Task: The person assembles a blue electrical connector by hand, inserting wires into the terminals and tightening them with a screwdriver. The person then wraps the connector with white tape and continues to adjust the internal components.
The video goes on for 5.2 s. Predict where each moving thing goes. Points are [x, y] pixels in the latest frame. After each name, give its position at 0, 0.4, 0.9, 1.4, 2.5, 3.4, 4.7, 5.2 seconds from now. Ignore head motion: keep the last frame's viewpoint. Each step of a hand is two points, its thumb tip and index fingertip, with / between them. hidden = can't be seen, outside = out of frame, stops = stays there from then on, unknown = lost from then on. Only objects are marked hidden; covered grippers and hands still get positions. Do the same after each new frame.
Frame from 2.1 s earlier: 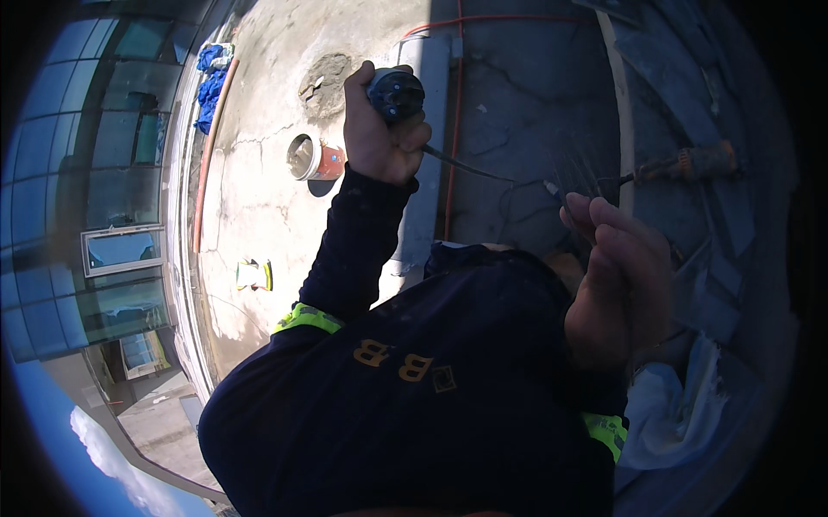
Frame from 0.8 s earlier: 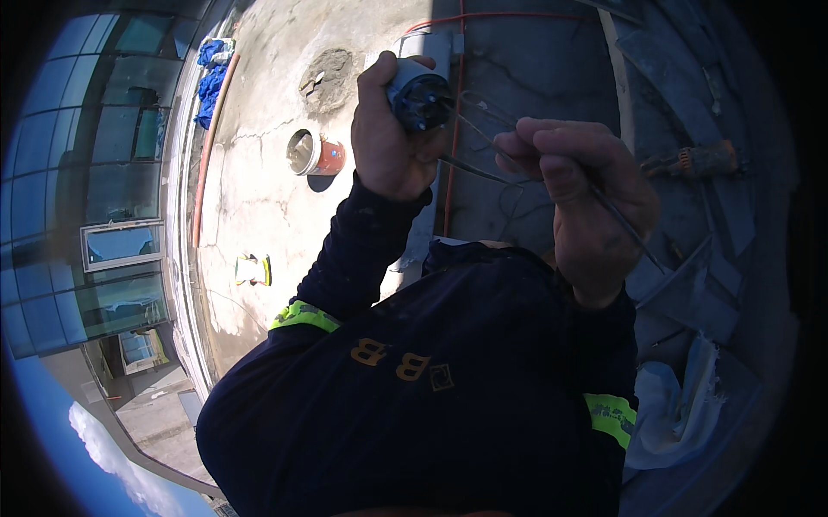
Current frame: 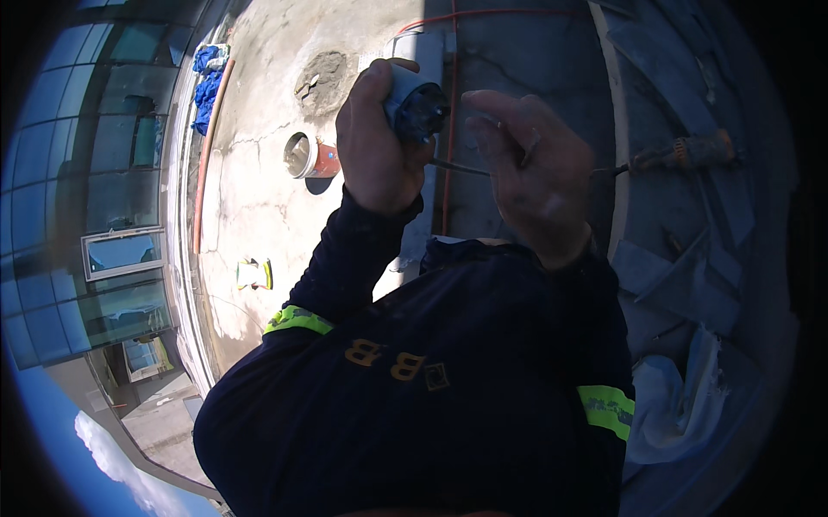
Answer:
blue electrical connector: [415, 106] [420, 111] [425, 104] [403, 105] [586, 176] [646, 216] [645, 146] [645, 143]
black cable with stripped wires: [453, 167] [451, 170] [461, 166] [457, 176] [643, 219] [684, 225] [676, 211] [681, 206]
thin bent metal wire: [498, 129] [485, 132] [519, 134] [572, 144] hidden hidden hidden hidden
left hand: [364, 67]/[410, 69] [371, 72]/[415, 72] [373, 62]/[423, 67] [360, 67]/[430, 72] [621, 198]/[626, 182] [671, 202]/[669, 201] [629, 97]/[663, 131] [630, 95]/[667, 133]
right hand: [475, 130]/[474, 107] [456, 138]/[461, 112] [494, 123]/[501, 111] [521, 138]/[523, 145] [637, 236]/[638, 206] [677, 233]/[680, 213] [669, 203]/[668, 216] [674, 195]/[672, 215]

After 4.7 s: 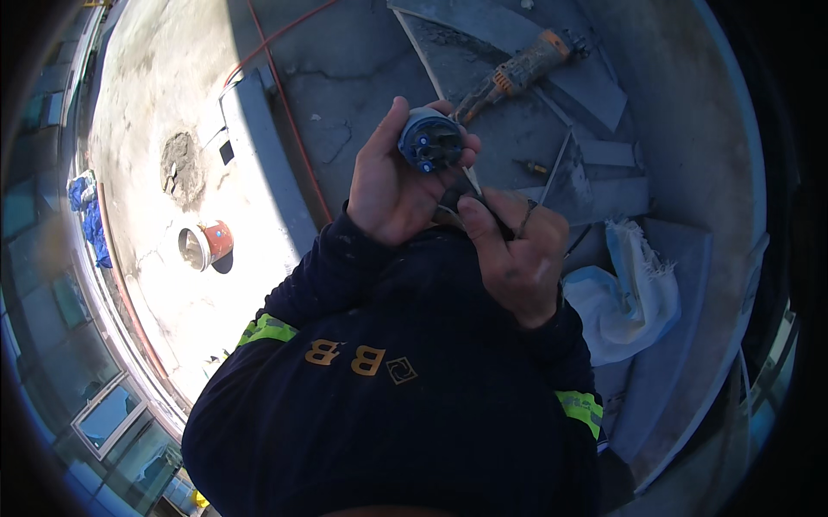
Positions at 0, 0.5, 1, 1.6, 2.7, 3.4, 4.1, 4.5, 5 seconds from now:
blue electrical connector: [430, 140] [427, 137] [426, 137] [424, 134] [403, 175] [383, 163] [382, 184] [384, 184] [386, 175]
black cable with stripped wires: [481, 202] [484, 195] [482, 196] [481, 189] [484, 188] [424, 142] [439, 139] [439, 134] [436, 125]
stubby black and yellow screwdriver: [534, 167] [534, 167] [534, 167] [534, 167] hidden hidden [479, 197] [476, 195] [475, 163]
left hand: [389, 99]/[446, 108] [390, 96]/[450, 108] [383, 95]/[446, 107] [367, 93]/[432, 97] [388, 121]/[434, 135] [361, 125]/[393, 128] [365, 134]/[403, 139] [366, 136]/[407, 140] [367, 132]/[408, 132]
right hand: [466, 201]/[475, 210] [466, 194]/[478, 209] [464, 198]/[479, 212] [464, 193]/[476, 198] [494, 139]/[479, 157] [535, 156]/[545, 137] [461, 220]/[474, 167] [454, 217]/[465, 167] [491, 162]/[485, 109]

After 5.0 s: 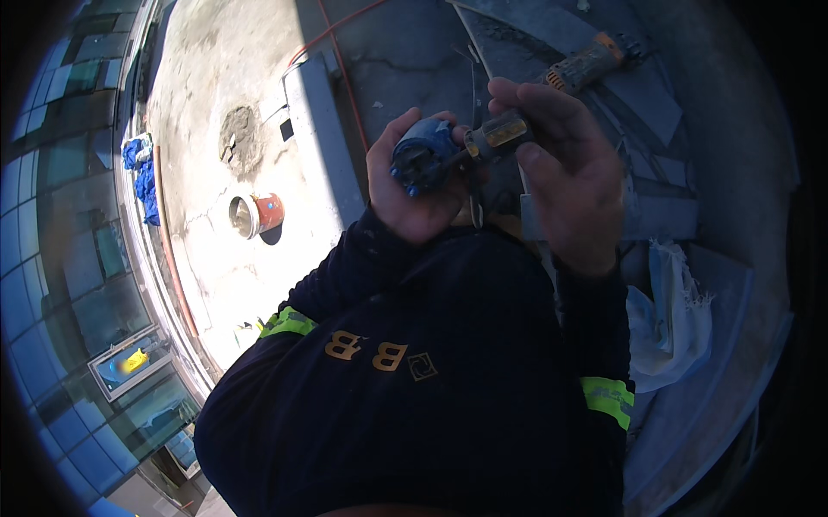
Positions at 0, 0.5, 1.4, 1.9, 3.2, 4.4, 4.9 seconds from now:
blue electrical connector: [423, 154] [434, 143] [453, 123] [474, 113] [460, 103] [466, 102] [475, 89]
black cable with stripped wires: [476, 110] [484, 109] [496, 90] [519, 99] [498, 120] [494, 118] [500, 110]
stubby black and yellow screwdriver: [495, 137] [515, 145] [530, 102] [589, 141] [568, 138] stops
left hand: [409, 111]/[447, 115] [417, 102]/[452, 107] [434, 91]/[472, 96] [470, 82]/[500, 92] [436, 74]/[462, 80] [439, 66]/[466, 76] [448, 51]/[474, 64]
right hand: [517, 142]/[515, 91] [559, 134]/[551, 112] [566, 108]/[558, 82] [593, 129]/[600, 126] [494, 122]/[497, 123] [493, 122]/[498, 115] [497, 113]/[504, 106]

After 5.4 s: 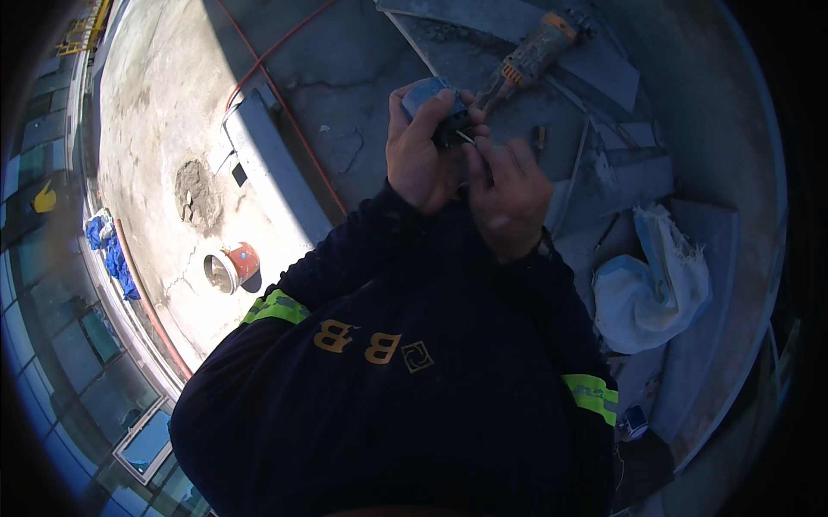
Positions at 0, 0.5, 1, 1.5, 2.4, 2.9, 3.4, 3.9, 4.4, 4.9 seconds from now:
blue electrical connector: [437, 110] [454, 117] [461, 124] [455, 139] [449, 143] [448, 153] [443, 158] [445, 166] [454, 170] [462, 166]
black cable with stripped wires: [474, 145] [481, 153] [479, 163] [475, 177] [464, 182] [463, 193] [458, 203] [461, 211] [469, 213] [475, 210]
stubby black and yellow screwdriver: [540, 137] [540, 137] [540, 137] [540, 137] [540, 137] [539, 154] [538, 179] [525, 188] [536, 201] [535, 197]
left hand: [446, 94]/[434, 87] [446, 106]/[446, 88] [480, 166]/[452, 94] [483, 188]/[451, 110] [471, 194]/[447, 113] [473, 206]/[449, 127] [461, 227]/[433, 118] [464, 236]/[437, 125] [473, 235]/[454, 133] [481, 235]/[461, 128]
right hand: [470, 149]/[479, 147] [478, 159]/[484, 149] [475, 173]/[487, 163] [470, 185]/[493, 180] [456, 221]/[473, 214] [522, 128]/[535, 114] [555, 197]/[548, 166] [538, 207]/[528, 180] [510, 229]/[538, 165] [514, 216]/[538, 157]

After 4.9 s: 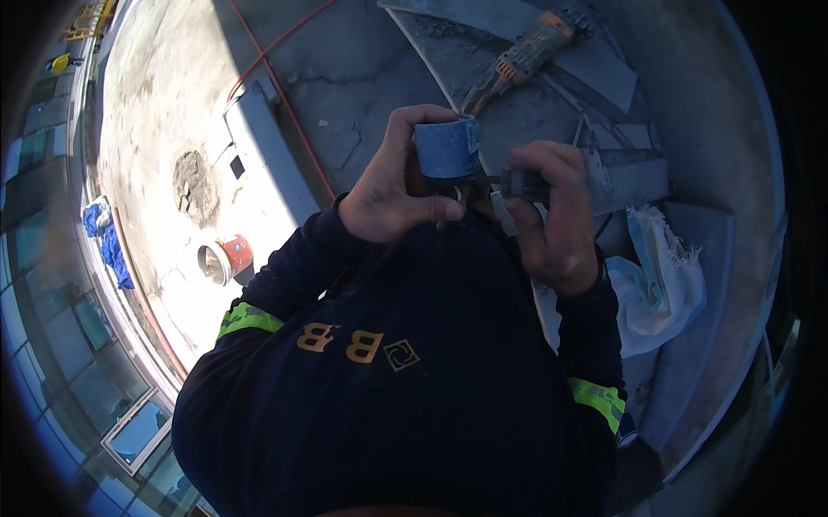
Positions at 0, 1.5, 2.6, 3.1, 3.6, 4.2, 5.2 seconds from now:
blue electrical connector: [446, 150] [462, 148] [473, 159] [483, 166] [487, 166] [485, 183] [481, 215]
black cable with stripped wires: [459, 194] [471, 191] [474, 200] [480, 206] [483, 208] hidden hidden
stubby black and yellow screwdriver: [521, 184] [528, 187] [521, 208] [518, 214] [519, 212] [512, 229] [513, 274]
left hand: [464, 218]/[447, 114] [474, 208]/[468, 116] [474, 217]/[482, 127] [476, 224]/[496, 134] [480, 221]/[499, 135] [472, 221]/[499, 149] [470, 253]/[489, 184]
right hand: [497, 200]/[522, 140] [500, 210]/[532, 160] [506, 227]/[528, 187] [497, 233]/[519, 205] [511, 225]/[519, 206] [494, 233]/[516, 221] [485, 267]/[493, 245]

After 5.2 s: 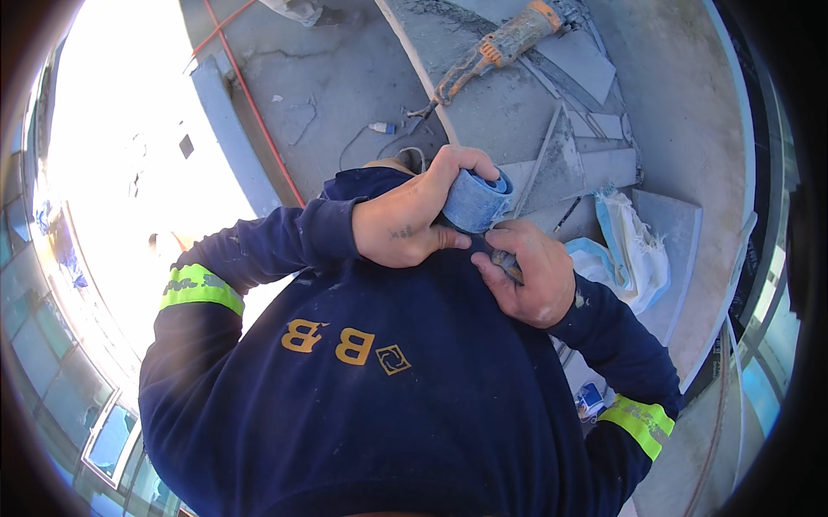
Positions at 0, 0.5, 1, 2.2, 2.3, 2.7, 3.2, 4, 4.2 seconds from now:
blue electrical connector: [476, 202] [476, 185] [458, 178] [352, 123] [357, 126] [369, 133] [384, 139] [411, 157] [416, 157]
stubby black and yellow screwdriver: [505, 262] [491, 229] [506, 233] [429, 180] [432, 180] [434, 180] [458, 172] [471, 188] [462, 189]
left hand: [460, 240]/[490, 171] [468, 228]/[491, 153] [453, 218]/[462, 136] [373, 179]/[342, 79] [378, 177]/[339, 79] [396, 188]/[347, 96] [421, 187]/[372, 106] [424, 206]/[420, 124] [427, 207]/[427, 124]
right hand: [480, 256]/[491, 235] [493, 244]/[500, 229] [478, 229]/[494, 218] [396, 164]/[404, 155] [400, 168]/[405, 157] [409, 168]/[416, 160] [435, 175]/[445, 153] [475, 205]/[453, 160] [474, 200]/[447, 167]

